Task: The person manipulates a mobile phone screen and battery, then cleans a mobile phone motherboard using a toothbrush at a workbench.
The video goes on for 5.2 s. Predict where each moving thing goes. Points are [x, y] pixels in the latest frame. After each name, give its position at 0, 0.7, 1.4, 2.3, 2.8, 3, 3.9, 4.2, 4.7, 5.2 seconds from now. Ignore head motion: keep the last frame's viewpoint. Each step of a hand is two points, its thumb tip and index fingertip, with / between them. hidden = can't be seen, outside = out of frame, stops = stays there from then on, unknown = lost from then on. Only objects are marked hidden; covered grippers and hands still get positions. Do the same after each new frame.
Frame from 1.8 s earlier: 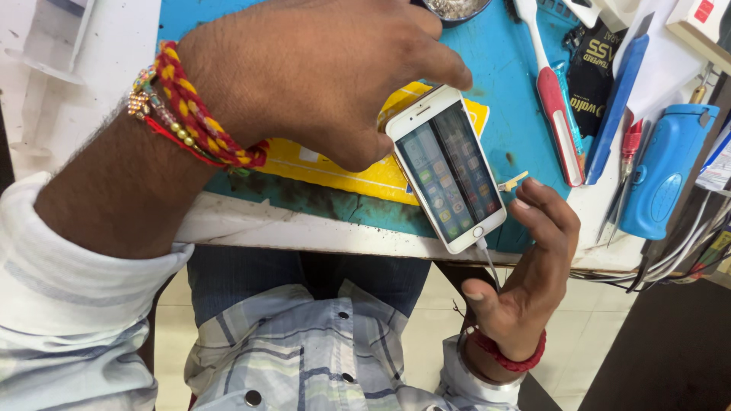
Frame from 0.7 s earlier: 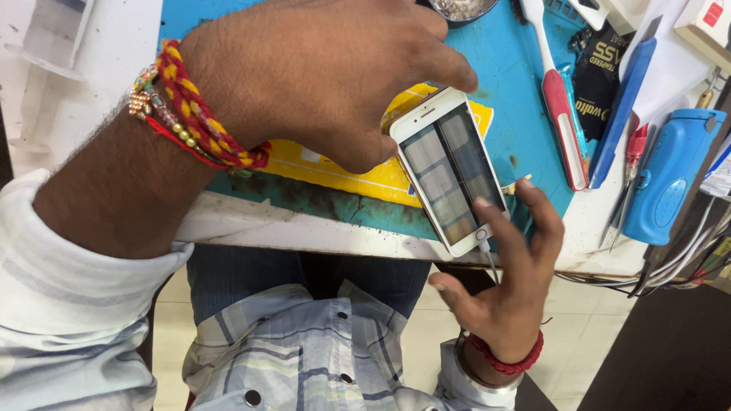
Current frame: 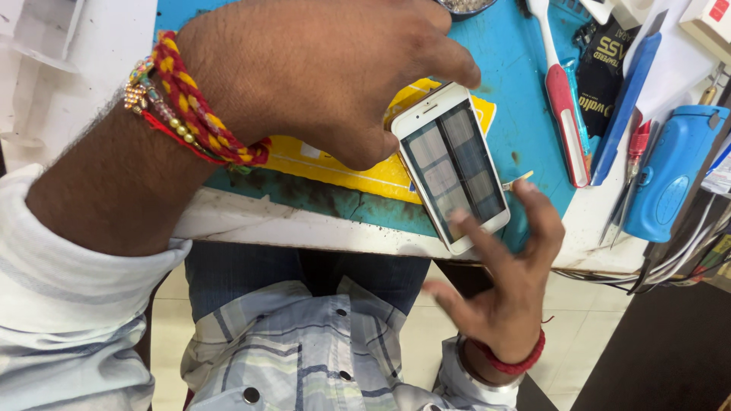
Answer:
white smartphone: [451, 170] [451, 170] [449, 170] [451, 174] [450, 174] [448, 175] [445, 174] [444, 173] [446, 158] [453, 152]
left hand: [382, 145]/[465, 70] [381, 144]/[465, 74] [369, 139]/[458, 69] [375, 136]/[458, 72] [368, 142]/[455, 72] [368, 143]/[457, 70] [368, 141]/[445, 82] [372, 146]/[447, 77] [368, 126]/[449, 76] [385, 123]/[457, 59]
right hand: [424, 293]/[468, 221] [448, 268]/[494, 212] [439, 265]/[493, 200] [472, 294]/[506, 218] [467, 298]/[510, 194] [454, 296]/[484, 170] [588, 299]/[562, 177] [586, 294]/[559, 176] [569, 263]/[546, 168] [586, 254]/[559, 158]

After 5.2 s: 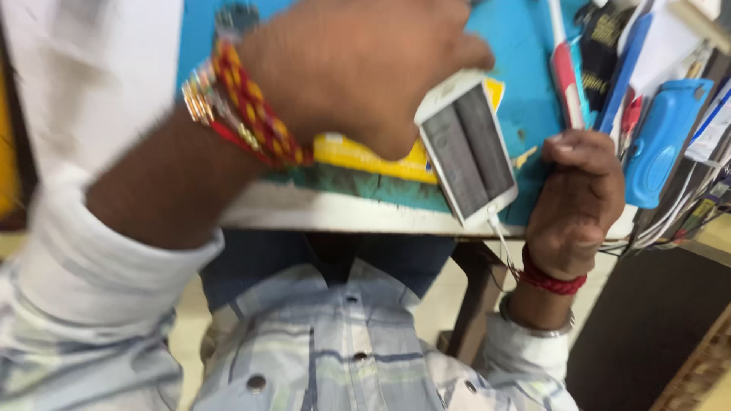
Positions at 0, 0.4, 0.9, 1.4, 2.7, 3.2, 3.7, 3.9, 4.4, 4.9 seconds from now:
white smartphone: [466, 150] [461, 164] [459, 171] [458, 169] [456, 168] [457, 169] [458, 177] [457, 176] [453, 176] [453, 165]
left hand: [401, 124]/[468, 63] [396, 142]/[463, 73] [403, 157]/[458, 93] [397, 149]/[457, 92] [397, 151]/[454, 91] [396, 155]/[457, 86] [404, 157]/[464, 90] [396, 156]/[448, 94] [391, 161]/[453, 92] [384, 160]/[454, 77]
right hand: [591, 237]/[563, 149] [539, 258]/[531, 161] [523, 276]/[503, 189] [499, 245]/[490, 172] [523, 243]/[500, 188] [533, 241]/[509, 186] [515, 239]/[509, 168] [480, 233]/[492, 147] [527, 262]/[550, 171] [630, 247]/[594, 184]

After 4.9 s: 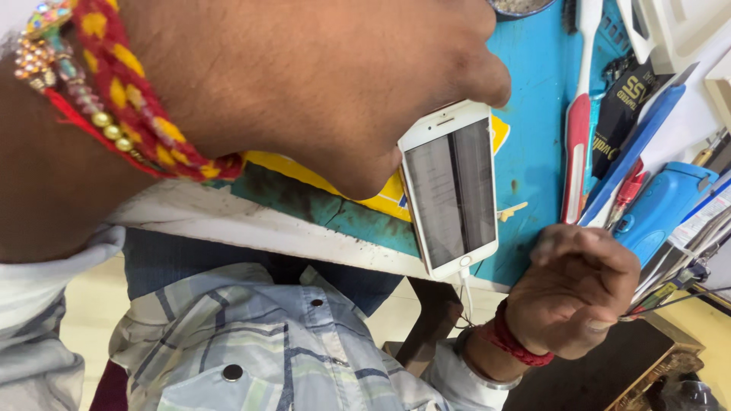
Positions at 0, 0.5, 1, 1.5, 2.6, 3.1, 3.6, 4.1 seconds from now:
white smartphone: [450, 191] [451, 185] [458, 189] [457, 193] [469, 180] [448, 184] stops
left hand: [369, 164]/[477, 86] [379, 138]/[482, 87] [380, 143]/[487, 92] [377, 156]/[474, 94] [387, 177]/[457, 86] [398, 148]/[460, 99] [389, 137]/[469, 89] [387, 140]/[469, 88]
right hand: [613, 325]/[584, 245] [626, 312]/[573, 286] [631, 308]/[594, 316] [635, 310]/[604, 313] [439, 248]/[528, 189] [413, 255]/[500, 187] [413, 279]/[478, 204] [497, 296]/[531, 216]

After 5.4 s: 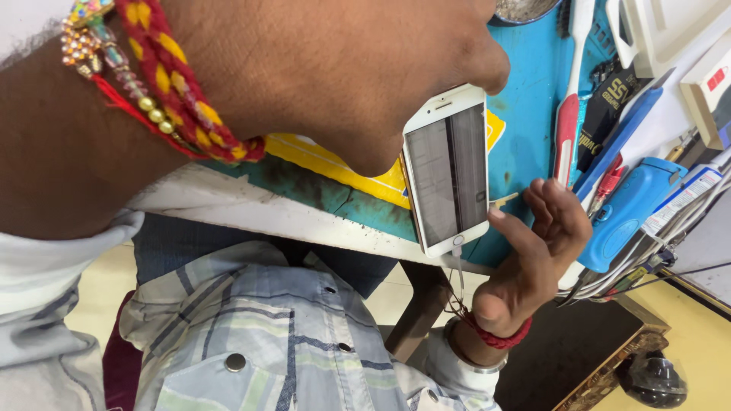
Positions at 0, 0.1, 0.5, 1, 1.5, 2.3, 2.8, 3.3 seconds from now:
white smartphone: [448, 172] [446, 175] [442, 173] [439, 174] [435, 176] [476, 160] [525, 189] [561, 193]
left hand: [374, 141]/[475, 71] [371, 137]/[474, 71] [368, 127]/[464, 71] [370, 128]/[470, 66] [375, 132]/[477, 65] [400, 147]/[465, 73] [417, 129]/[464, 57] [422, 134]/[465, 61]
right hand: [482, 314]/[490, 216] [486, 325]/[495, 227] [437, 328]/[461, 243] [435, 327]/[459, 244] [420, 309]/[460, 199] [445, 216]/[538, 152] [485, 228]/[569, 189] [517, 226]/[601, 198]

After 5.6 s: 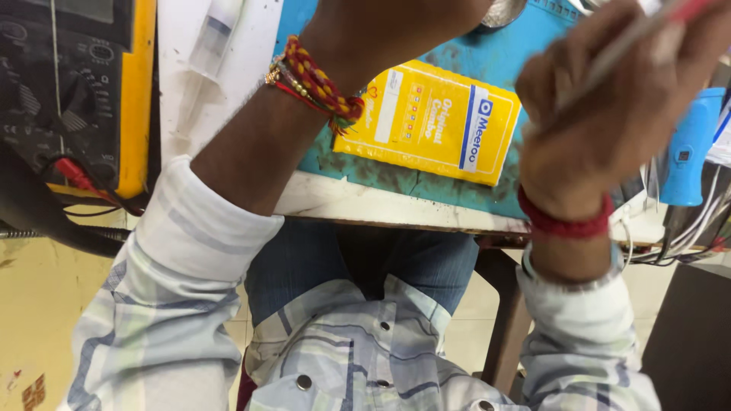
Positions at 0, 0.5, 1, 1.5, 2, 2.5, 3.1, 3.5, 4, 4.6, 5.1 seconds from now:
red and white toothbrush: [668, 21] outside outside outside [672, 3] [588, 99] [496, 205] [491, 206] [482, 189] [479, 190] [475, 179]
green phone motherboard: hidden hidden [318, 75] [423, 120] [469, 109] [468, 123] [464, 134] [464, 131] [464, 132] [465, 128] [459, 124]
yellow Meetoo package: [427, 121] [427, 121] [427, 121] [443, 110] [465, 102] [460, 120] stops
right hand: [662, 47]/[653, 9] outside outside outside [677, 1]/outside [677, 168]/[693, 147] [496, 232]/[499, 192] [494, 235]/[493, 198] [486, 230]/[487, 190] [483, 221]/[483, 182] [480, 213]/[479, 175]

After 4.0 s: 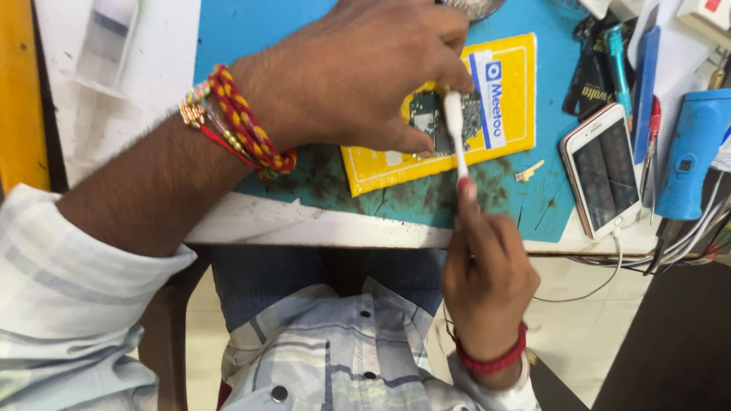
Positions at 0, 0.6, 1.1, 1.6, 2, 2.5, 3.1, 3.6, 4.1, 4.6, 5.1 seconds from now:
red and white toothbrush: [465, 186] [461, 189] [457, 176] [576, 232] [570, 212] [603, 155] [627, 149] [515, 173] [480, 192] [476, 188] [480, 162]
green phone motherboard: [444, 122] [444, 118] [439, 114] [445, 116] [448, 106] [447, 102] [451, 88] [453, 91] [450, 92] [451, 99] [447, 102]
left hand: [421, 154]/[464, 95] [419, 148]/[459, 82] [418, 144]/[458, 80] [425, 158]/[457, 65] [421, 157]/[460, 51] [419, 147]/[436, 59] [426, 142]/[450, 44] [433, 129]/[465, 51] [432, 134]/[461, 53] [431, 138]/[464, 62] [427, 141]/[462, 64]
right hand: [467, 233]/[468, 193] [465, 224]/[463, 185] [462, 215]/[460, 175] [562, 263]/[582, 237] [561, 246]/[572, 211] [585, 186]/[607, 154] [610, 173]/[633, 151] [517, 216]/[531, 182] [481, 229]/[485, 183] [477, 229]/[483, 181] [477, 215]/[486, 169]

